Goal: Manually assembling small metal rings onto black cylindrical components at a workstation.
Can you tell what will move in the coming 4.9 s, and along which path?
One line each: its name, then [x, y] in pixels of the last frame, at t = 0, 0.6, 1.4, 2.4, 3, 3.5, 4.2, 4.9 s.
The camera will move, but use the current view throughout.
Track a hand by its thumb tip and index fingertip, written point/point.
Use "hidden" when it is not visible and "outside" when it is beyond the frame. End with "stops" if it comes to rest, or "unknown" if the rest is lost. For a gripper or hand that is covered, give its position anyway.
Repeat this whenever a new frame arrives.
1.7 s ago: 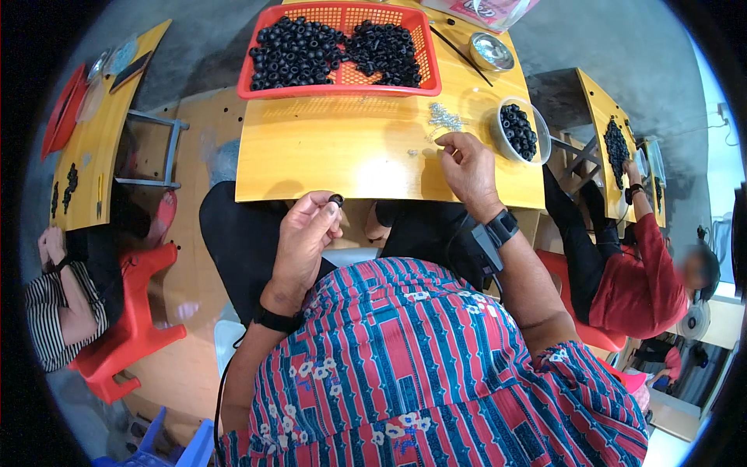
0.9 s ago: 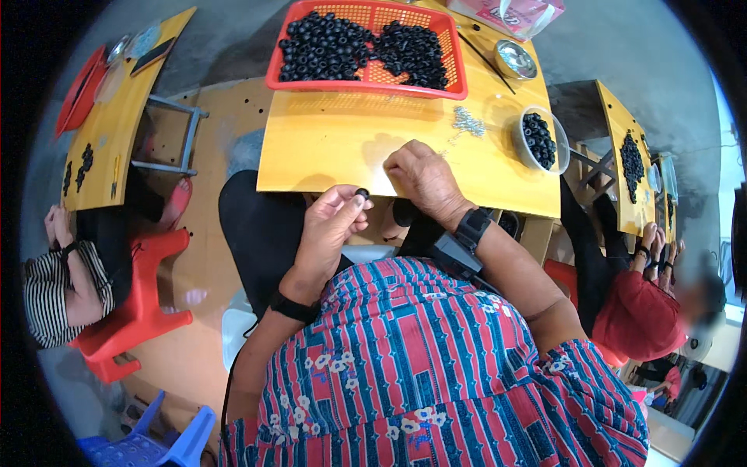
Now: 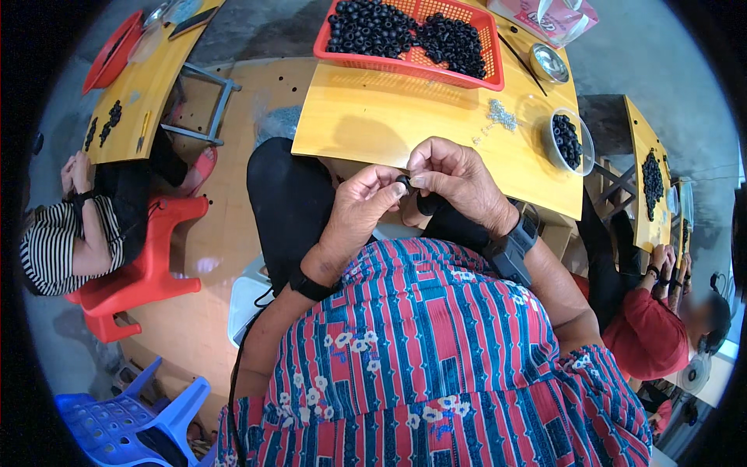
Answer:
small black insert: hidden hidden hidden hidden hidden hidden [443, 102] [410, 166]
right hand: [415, 179]/[413, 171] [414, 182]/[402, 166] [405, 183]/[395, 165] [452, 75]/[447, 69] [451, 83]/[447, 79] [443, 76]/[443, 76] [452, 110]/[453, 100] [420, 171]/[413, 156]

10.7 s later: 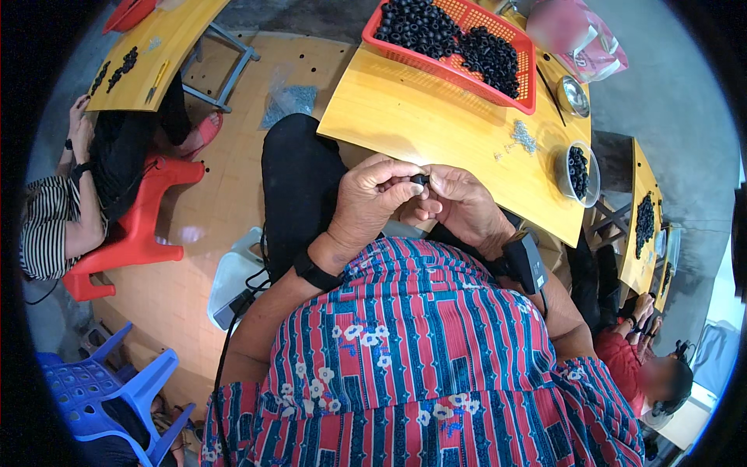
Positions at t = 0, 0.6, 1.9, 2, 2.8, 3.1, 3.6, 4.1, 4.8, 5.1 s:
left hand: [416, 187]/[418, 173] [424, 196]/[426, 163] [427, 193]/[423, 166] [427, 193]/[423, 166] [423, 191]/[421, 161] [428, 199]/[424, 158] [432, 196]/[425, 163] [408, 183]/[413, 169] [412, 179]/[417, 167] [419, 192]/[422, 180]
right hand: [438, 171]/[424, 190] [427, 180]/[416, 181] [420, 187]/[406, 186] [421, 188]/[406, 185] [421, 187]/[411, 177] [419, 195]/[417, 176] [419, 192]/[415, 176] [438, 164]/[421, 178] [433, 168]/[418, 186] [415, 191]/[400, 192]

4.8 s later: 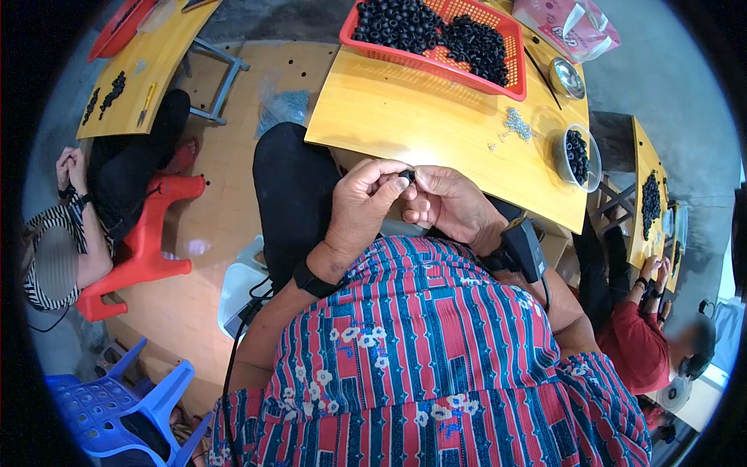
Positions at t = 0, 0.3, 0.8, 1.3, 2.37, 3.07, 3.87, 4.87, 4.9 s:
black cylindrical shell: hidden hidden hidden hidden hidden [439, 58] [411, 200] [413, 209] [413, 209]
left hand: [403, 180]/[408, 166] [411, 192]/[415, 179] [408, 185]/[415, 171] [406, 195]/[412, 172] [407, 197]/[420, 177] [405, 198]/[418, 179] [403, 198]/[414, 200] [407, 206]/[418, 205] [408, 206]/[418, 205]
right hand: [423, 167]/[409, 186] [407, 192]/[393, 193] [411, 191]/[399, 189] [572, 155]/[578, 153] [430, 66]/[430, 64] [444, 67]/[446, 58] [418, 220]/[414, 196] [498, 163]/[495, 156] [497, 163]/[495, 157]

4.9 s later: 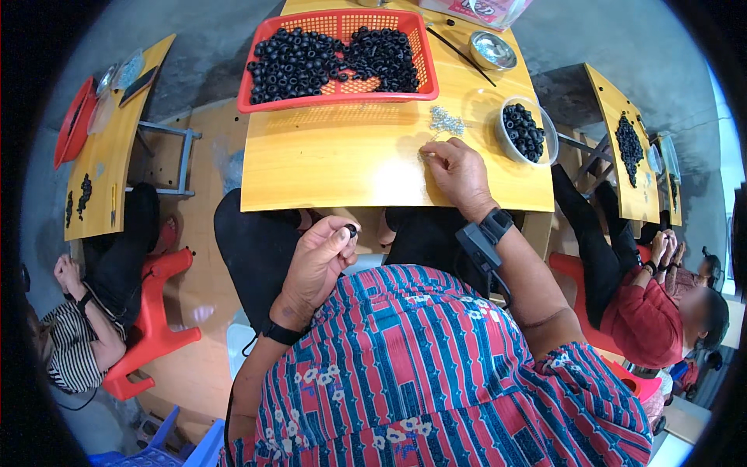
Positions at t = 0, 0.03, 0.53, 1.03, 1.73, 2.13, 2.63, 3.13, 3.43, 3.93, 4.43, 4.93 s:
black cylindrical shell: [350, 231] [350, 231] [349, 231] [348, 230] [347, 229] [345, 228] [352, 219] [351, 217] [352, 213] [341, 218] stops
small metal ring: [425, 159] [425, 159] [425, 159] [425, 159] [429, 161] [432, 163] [410, 164] [346, 214] [341, 215] [333, 217] stops
right hand: [433, 159]/[429, 152] [433, 159]/[429, 153] [437, 158]/[437, 155] [438, 169]/[441, 162] [437, 167]/[438, 166] [440, 165]/[443, 164] [423, 168]/[424, 166] [369, 207]/[364, 200] [368, 218]/[359, 207] [355, 216]/[341, 203] [391, 72]/[383, 69] [373, 80]/[365, 79]

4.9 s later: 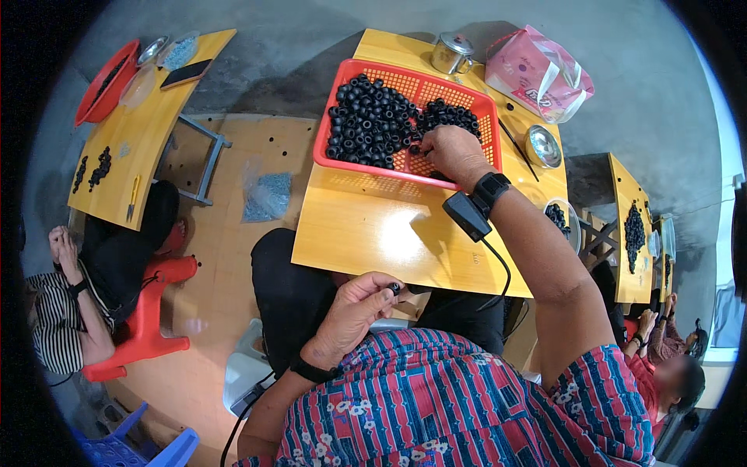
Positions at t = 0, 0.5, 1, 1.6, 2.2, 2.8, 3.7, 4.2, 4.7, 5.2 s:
small black insert: hidden [437, 159] [424, 271] [409, 285] [402, 293] [401, 294] [400, 297] [398, 292] stops
right hand: [435, 152]/[426, 148] [445, 168]/[444, 164] [436, 269]/[425, 263] [417, 286]/[404, 275] [409, 294]/[397, 285] [407, 295]/[397, 287] [405, 299]/[396, 292] [405, 292]/[393, 283] [404, 287]/[394, 282] [404, 285]/[394, 280]

